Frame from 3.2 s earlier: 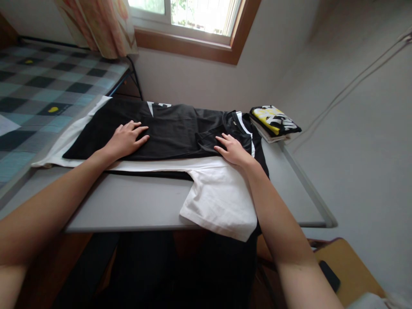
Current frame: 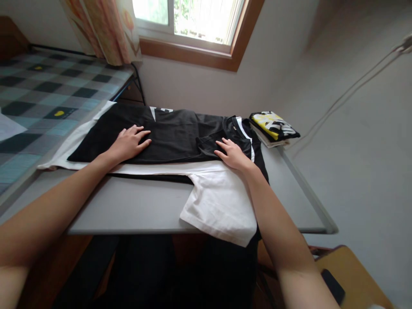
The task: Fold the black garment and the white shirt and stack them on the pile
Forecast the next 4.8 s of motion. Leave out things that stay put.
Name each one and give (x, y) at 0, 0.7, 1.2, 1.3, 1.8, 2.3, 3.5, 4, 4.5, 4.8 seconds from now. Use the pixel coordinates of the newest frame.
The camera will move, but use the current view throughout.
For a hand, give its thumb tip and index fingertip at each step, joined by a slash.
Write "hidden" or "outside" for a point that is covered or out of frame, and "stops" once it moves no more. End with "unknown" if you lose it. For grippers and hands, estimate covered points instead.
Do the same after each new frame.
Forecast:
left hand: (149, 140)/(150, 132) (150, 140)/(147, 127) (150, 140)/(147, 125) (150, 141)/(149, 130) (150, 139)/(150, 133) (181, 154)/(180, 155) (86, 159)/(93, 159) (56, 143)/(62, 146) (67, 117)/(74, 119) (103, 123)/(97, 122)
right hand: (214, 152)/(215, 142) (214, 151)/(215, 142) (215, 152)/(215, 142) (214, 152)/(215, 142) (234, 138)/(232, 134) (238, 149)/(244, 157) (249, 153)/(243, 153) (265, 150)/(256, 152) (243, 143)/(239, 145) (238, 142)/(236, 142)

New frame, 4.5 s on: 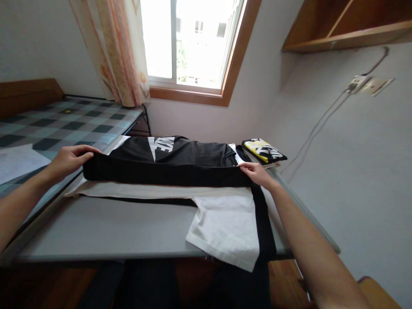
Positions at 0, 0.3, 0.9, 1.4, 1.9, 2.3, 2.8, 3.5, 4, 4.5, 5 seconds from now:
left hand: (97, 153)/(99, 153) (120, 155)/(114, 154) (145, 157)/(148, 153) (165, 169)/(168, 164) (158, 165)/(159, 156) (169, 173)/(173, 166) stops
right hand: (237, 167)/(235, 169) (234, 166)/(233, 166) (218, 161)/(219, 161) (210, 165)/(212, 169) (216, 160)/(218, 168) (212, 166)/(213, 170) stops

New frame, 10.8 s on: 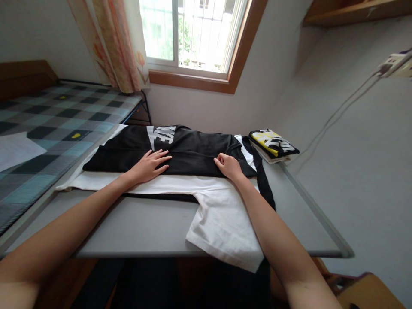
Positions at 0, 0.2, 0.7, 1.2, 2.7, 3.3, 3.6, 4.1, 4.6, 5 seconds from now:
black Nike T-shirt: (176, 152) (176, 152) (176, 152) (176, 152) (176, 152) (176, 152) (176, 152) (172, 149) (173, 169) (180, 173)
left hand: (168, 166)/(172, 158) (168, 166)/(172, 158) (168, 166)/(172, 158) (167, 166)/(172, 158) (168, 166)/(172, 159) (144, 176)/(151, 170) (106, 173)/(116, 170) (74, 164)/(80, 166) (114, 143)/(112, 143) (143, 142)/(141, 136)
right hand: (215, 160)/(217, 164) (215, 160)/(217, 164) (215, 159)/(217, 164) (215, 160)/(217, 164) (215, 160)/(217, 164) (231, 176)/(229, 172) (251, 177)/(244, 174) (264, 171)/(258, 173) (243, 158)/(241, 160) (227, 138)/(224, 139)

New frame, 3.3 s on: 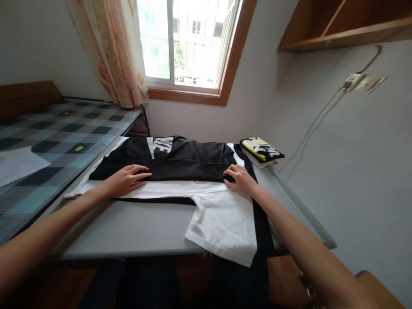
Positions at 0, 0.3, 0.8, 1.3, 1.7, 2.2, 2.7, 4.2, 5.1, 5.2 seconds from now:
black Nike T-shirt: (174, 160) (174, 160) (171, 157) (172, 176) (179, 180) (179, 186) (180, 183) (179, 182) (173, 186) (172, 186)
left hand: (145, 183)/(151, 177) (110, 181)/(119, 178) (84, 173)/(88, 175) (119, 154)/(116, 154) (144, 152)/(141, 147) (142, 152)/(140, 147) (142, 152)/(140, 147) (133, 147)/(137, 142) (100, 178)/(101, 180) (98, 189)/(105, 188)
right hand: (225, 180)/(223, 176) (243, 181)/(237, 178) (252, 174)/(248, 176) (235, 163)/(233, 165) (220, 146)/(218, 147) (214, 140)/(214, 136) (212, 140)/(212, 141) (221, 155)/(219, 153) (236, 178)/(231, 178) (236, 180)/(230, 177)

